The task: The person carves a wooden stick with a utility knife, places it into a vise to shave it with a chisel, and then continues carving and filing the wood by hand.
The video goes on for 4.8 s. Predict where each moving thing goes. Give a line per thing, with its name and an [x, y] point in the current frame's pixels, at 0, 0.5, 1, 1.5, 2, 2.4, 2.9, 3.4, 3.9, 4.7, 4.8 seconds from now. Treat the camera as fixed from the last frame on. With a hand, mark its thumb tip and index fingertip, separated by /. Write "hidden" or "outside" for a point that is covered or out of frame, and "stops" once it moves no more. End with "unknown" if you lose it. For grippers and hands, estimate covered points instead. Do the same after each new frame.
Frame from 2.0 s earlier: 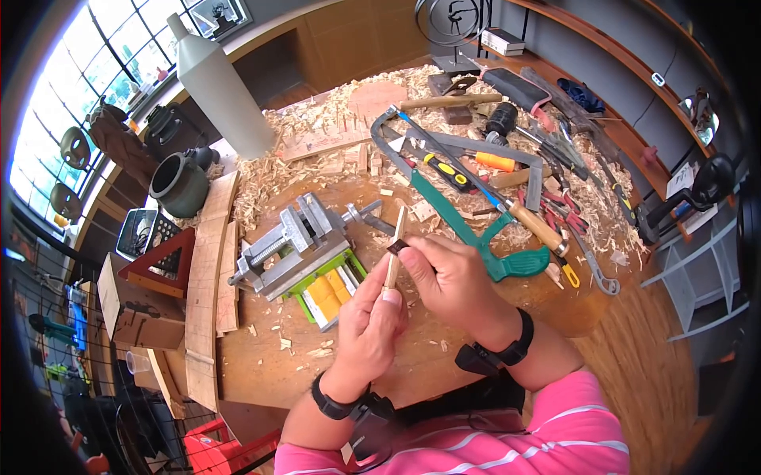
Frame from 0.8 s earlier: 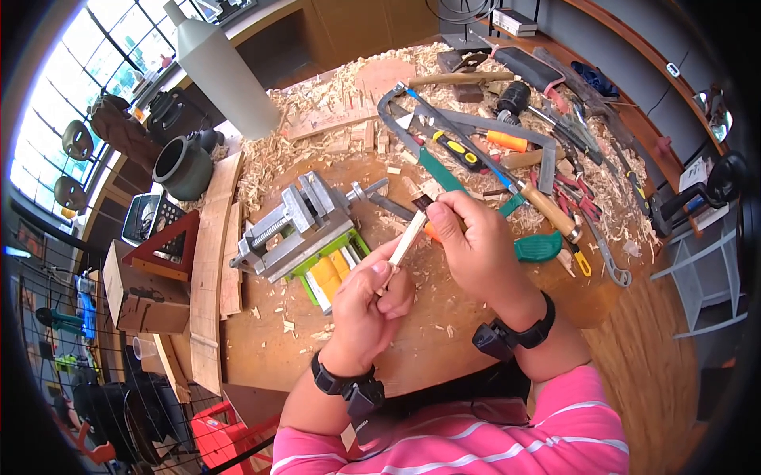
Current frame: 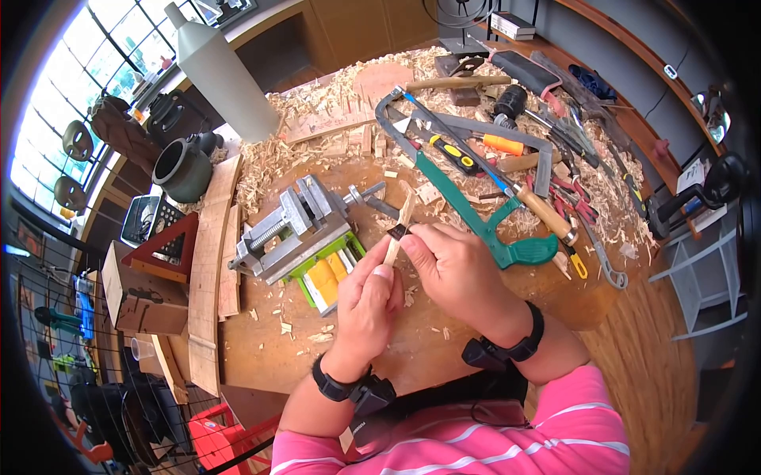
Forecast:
small carved wooden stick: [397, 239] [397, 234] [389, 232] [394, 231] [393, 228] [398, 233] [391, 233] [359, 225] [378, 242] [375, 226] [380, 225]
yellow and black utility knife: [404, 235] [407, 231] [392, 249] [396, 254] [420, 259] [458, 232] [452, 223] [429, 241] [431, 227] [412, 250] [411, 250]
left hand: [385, 263]/[394, 229] [384, 266]/[399, 224] [383, 262]/[391, 226] [387, 261]/[391, 226] [392, 265]/[385, 229] [376, 265]/[401, 237] [366, 261]/[394, 245] [374, 278]/[378, 244] [388, 276]/[382, 230] [367, 247]/[387, 234] [363, 246]/[380, 229]
right hand: [403, 244]/[410, 245] [408, 237]/[412, 232] [395, 258]/[402, 250] [399, 261]/[408, 252] [400, 255]/[407, 252] [441, 196]/[436, 209] [422, 215]/[436, 210] [414, 239]/[414, 226] [418, 236]/[421, 205] [397, 266]/[402, 230] [396, 265]/[402, 230]

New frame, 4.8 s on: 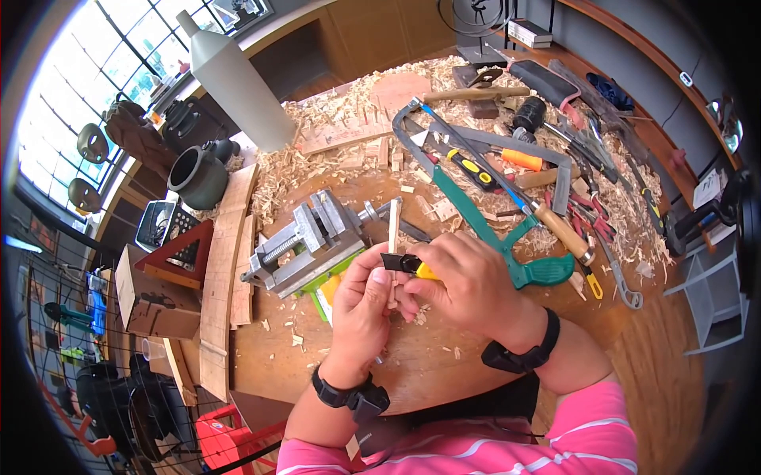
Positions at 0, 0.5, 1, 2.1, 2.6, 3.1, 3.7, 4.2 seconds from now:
small carved wooden stick: [394, 245] [395, 243] [397, 255] [402, 254] [410, 250] [425, 259] [421, 272] [426, 278]
yellow and black utility knife: [424, 272] [426, 269] [423, 280] [428, 275] [488, 209] [459, 251] [449, 255] [449, 266]
left hand: [376, 267]/[394, 249] [386, 271]/[398, 244] [393, 275]/[399, 265] [395, 280]/[393, 257] [405, 287]/[402, 250] [424, 298]/[420, 267] [421, 308]/[408, 271] [433, 317]/[416, 287]
right hand: [409, 287]/[416, 251] [407, 288]/[414, 245] [405, 294]/[415, 261] [407, 287]/[418, 257] [461, 209]/[468, 199] [454, 227]/[442, 230] [450, 220]/[437, 231] [447, 228]/[441, 234]

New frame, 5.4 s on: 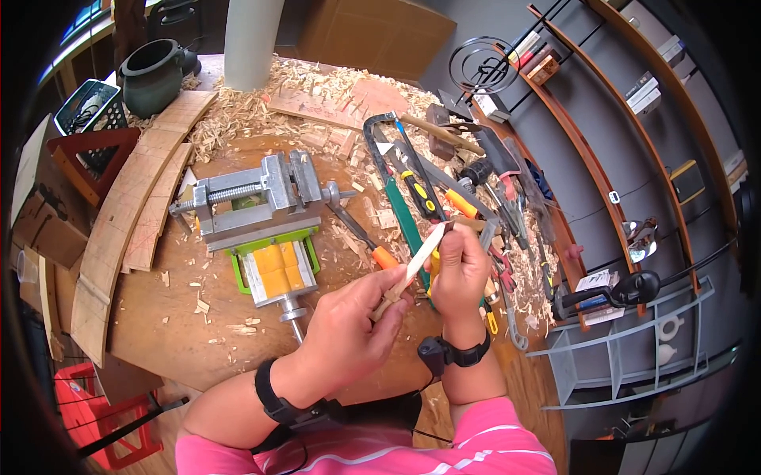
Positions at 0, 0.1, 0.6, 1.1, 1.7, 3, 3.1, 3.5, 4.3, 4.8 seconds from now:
small carved wooden stick: [411, 271] [408, 270] [389, 247] [402, 266] [399, 255] [394, 256] [397, 254] [370, 235] [385, 252] [375, 254]
yellow and black utility knife: [436, 258] [432, 256] [391, 256] [434, 232] [418, 243] [384, 272] [386, 272] [437, 250] [416, 265] [423, 266]
left hand: [405, 306]/[400, 273] [404, 305]/[398, 272] [384, 285]/[380, 253] [397, 297]/[394, 265] [382, 289]/[377, 265] [380, 290]/[376, 262] [379, 287]/[374, 256] [365, 272]/[359, 238] [383, 292]/[371, 238] [379, 289]/[380, 239]
right hand: [450, 232]/[429, 230] [444, 233]/[425, 231] [387, 263]/[386, 259] [435, 234]/[424, 236] [410, 246]/[409, 245] [379, 275]/[387, 266] [381, 276]/[388, 266] [418, 238]/[416, 229] [387, 265]/[397, 249] [401, 257]/[413, 246]

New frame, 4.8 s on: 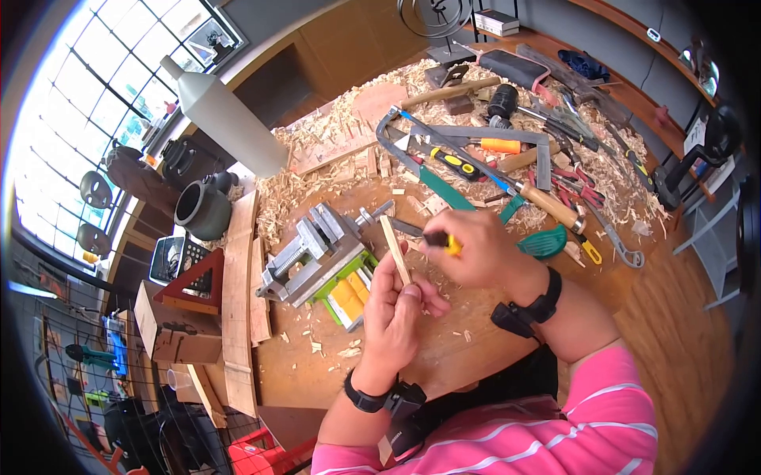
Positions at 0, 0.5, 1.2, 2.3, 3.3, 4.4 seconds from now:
yellow and black utility knife: [451, 245] [427, 277] [429, 277] [434, 252] [424, 272] [482, 147]
left hand: [412, 285]/[399, 241] [408, 290]/[398, 244] [413, 284]/[408, 260] [399, 271]/[397, 247] [404, 279]/[406, 260] [406, 272]/[417, 277]
right hand: [424, 247]/[431, 231] [421, 271]/[407, 253] [421, 268]/[412, 251] [411, 264]/[422, 238] [409, 283]/[415, 254] [454, 183]/[466, 180]

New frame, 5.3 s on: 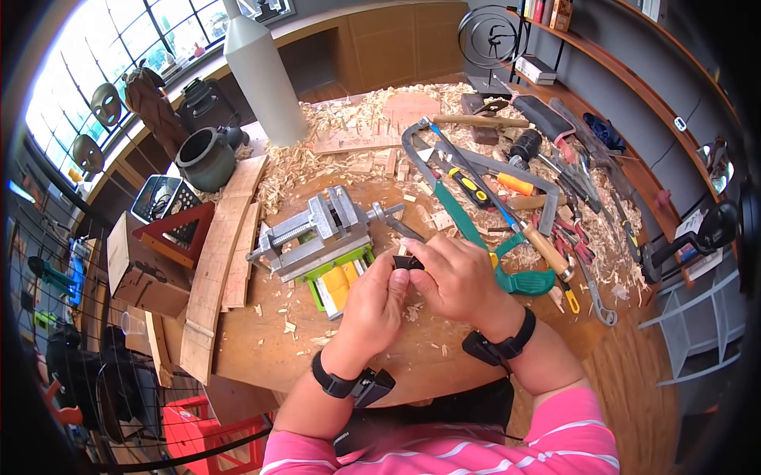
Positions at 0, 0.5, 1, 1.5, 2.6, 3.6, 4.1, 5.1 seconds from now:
yellow and black utility knife: [416, 264] [421, 265] [437, 263] [423, 273] [423, 267] [496, 217] [439, 261] [429, 276]
left hand: [405, 268]/[407, 260] [411, 273]/[401, 284] [412, 269]/[404, 270] [416, 279]/[403, 283] [408, 273]/[417, 269] [409, 272]/[404, 243] [406, 272]/[403, 239] [420, 283]/[416, 251]
right hand: [410, 273]/[409, 242] [416, 275]/[416, 242] [425, 268]/[424, 242] [416, 282]/[416, 252] [418, 276]/[420, 244] [477, 209]/[484, 201] [418, 270]/[425, 248] [413, 281]/[420, 257]

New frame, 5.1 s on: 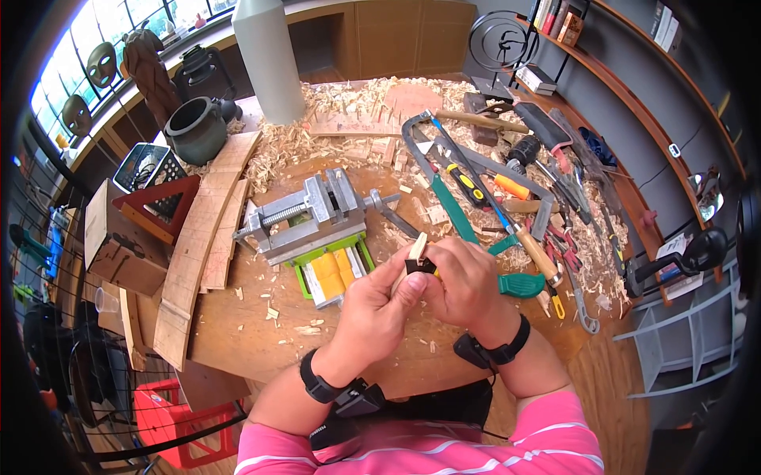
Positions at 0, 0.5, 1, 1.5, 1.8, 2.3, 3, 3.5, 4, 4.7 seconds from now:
small carved wooden stick: [414, 254] [397, 254] [404, 245] [413, 247] [412, 246] [424, 262] [418, 257] [428, 271] [416, 240] [409, 239]
yellow and black utility knife: [432, 270] [483, 203] [426, 264] [433, 266] [434, 263] [520, 181] [440, 247] [485, 241] [493, 231] [495, 227]
left hand: [421, 276]/[418, 243] [407, 271]/[406, 241] [397, 267]/[406, 238] [405, 268]/[417, 240] [406, 266]/[412, 243] [419, 278]/[417, 255] [423, 282]/[418, 257] [421, 284]/[412, 231] [381, 249]/[374, 221] [369, 237]/[366, 218]
right hand: [414, 274]/[423, 249] [478, 211]/[477, 204] [409, 270]/[419, 247] [416, 270]/[427, 247] [417, 268]/[429, 246] [510, 186]/[509, 188] [446, 237]/[456, 222] [454, 241]/[459, 241] [460, 225]/[464, 226] [467, 217]/[468, 221]

